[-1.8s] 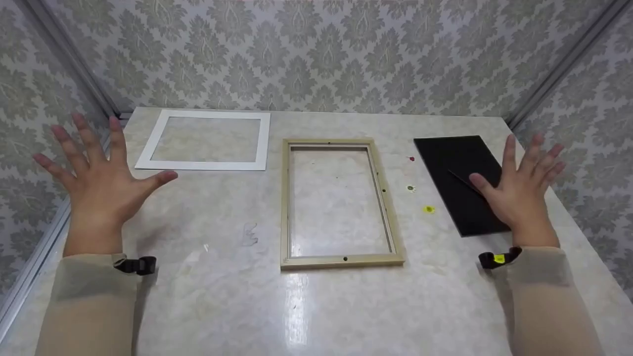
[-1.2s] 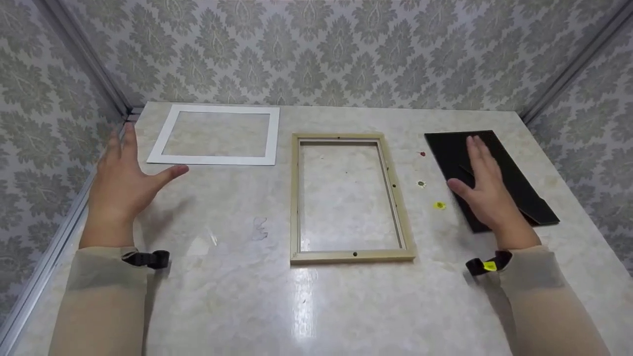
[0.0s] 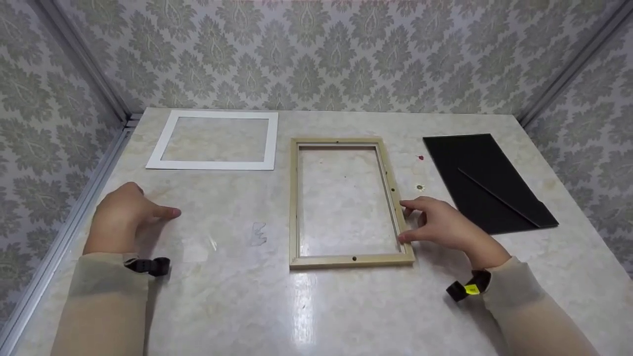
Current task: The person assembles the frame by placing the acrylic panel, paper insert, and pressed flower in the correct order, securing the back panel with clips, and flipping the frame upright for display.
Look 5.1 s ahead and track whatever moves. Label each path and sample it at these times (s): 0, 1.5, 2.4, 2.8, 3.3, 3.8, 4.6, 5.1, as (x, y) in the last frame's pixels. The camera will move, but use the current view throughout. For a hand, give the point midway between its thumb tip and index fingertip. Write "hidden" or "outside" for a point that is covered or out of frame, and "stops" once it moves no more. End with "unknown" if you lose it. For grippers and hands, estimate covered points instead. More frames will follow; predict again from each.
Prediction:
clear acrylic panel: (198, 223) (190, 183) (216, 165) (246, 170) (284, 184) (314, 195) (326, 196) (329, 195)
left hand: (154, 204) (123, 157) (149, 148) (184, 152) (232, 162) (261, 183) (273, 194) (275, 197)

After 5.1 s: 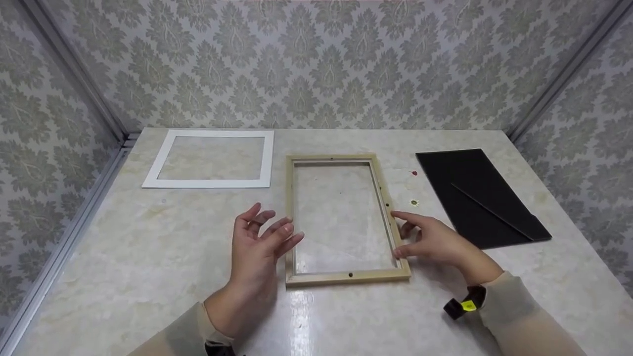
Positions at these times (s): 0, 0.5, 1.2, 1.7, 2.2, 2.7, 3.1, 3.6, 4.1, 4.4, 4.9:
clear acrylic panel: (324, 213) (321, 212) (332, 214) (337, 214) stops
left hand: (270, 215) (266, 216) (284, 225) (290, 229) (288, 232) (295, 240) (295, 240) (266, 202) (153, 166) (153, 174) (161, 180)

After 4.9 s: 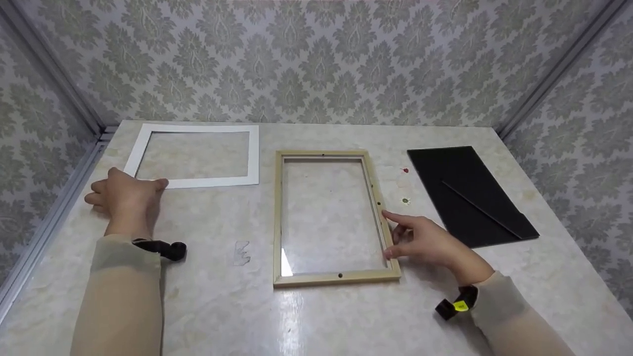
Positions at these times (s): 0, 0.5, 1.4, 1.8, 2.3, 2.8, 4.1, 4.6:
white paper mat insert: (194, 155) (192, 150) (190, 146) (179, 141) (207, 126) (276, 151) (313, 214) (323, 207)
left hand: (141, 177) (137, 163) (121, 150) (98, 143) (116, 131) (193, 138) (256, 168) (269, 179)

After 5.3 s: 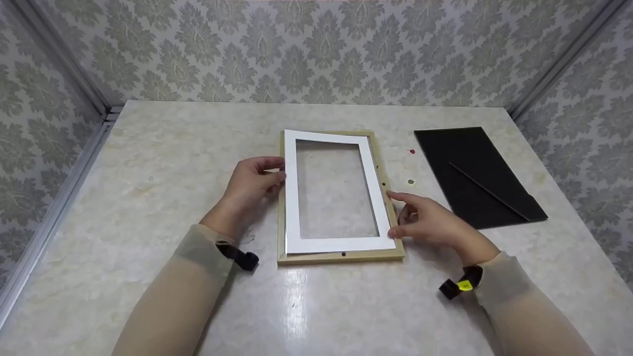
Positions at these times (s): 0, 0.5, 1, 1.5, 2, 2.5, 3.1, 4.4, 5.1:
yellow pressed flower: hidden hidden hidden hidden (431, 203) (430, 204) (429, 205) (379, 186) (338, 170)
right hand: (383, 212) (383, 212) (382, 212) (391, 196) (425, 190) (431, 206) (429, 205) (380, 185) (336, 168)

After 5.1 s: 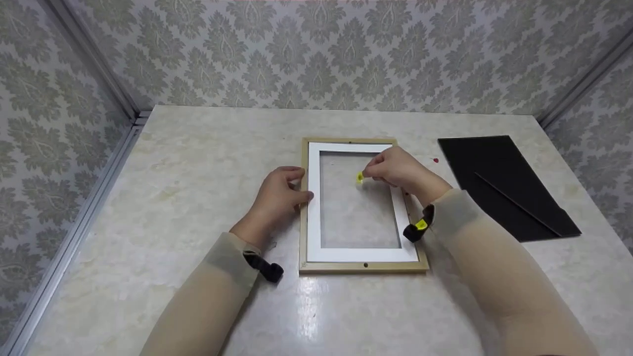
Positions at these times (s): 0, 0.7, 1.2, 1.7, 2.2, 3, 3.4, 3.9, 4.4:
right hand: (359, 176) (363, 170) (396, 157) (433, 166) (435, 188) (433, 193) (434, 193) (431, 187) (425, 191)

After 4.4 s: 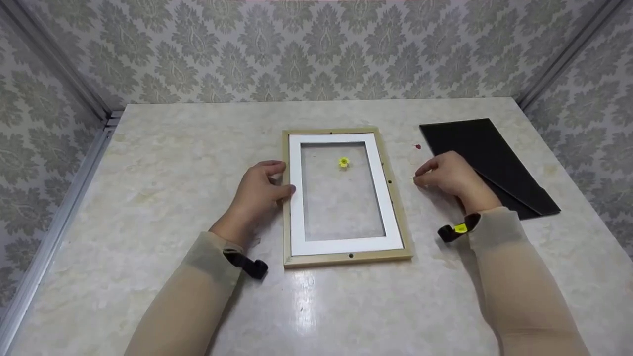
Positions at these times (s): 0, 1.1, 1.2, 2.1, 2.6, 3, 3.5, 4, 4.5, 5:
white pressed daisy: (415, 179) (390, 177) (380, 183) (353, 205) stops
right hand: (408, 178) (387, 178) (378, 182) (349, 202) (383, 140) (408, 130) (411, 143) (407, 159) stops

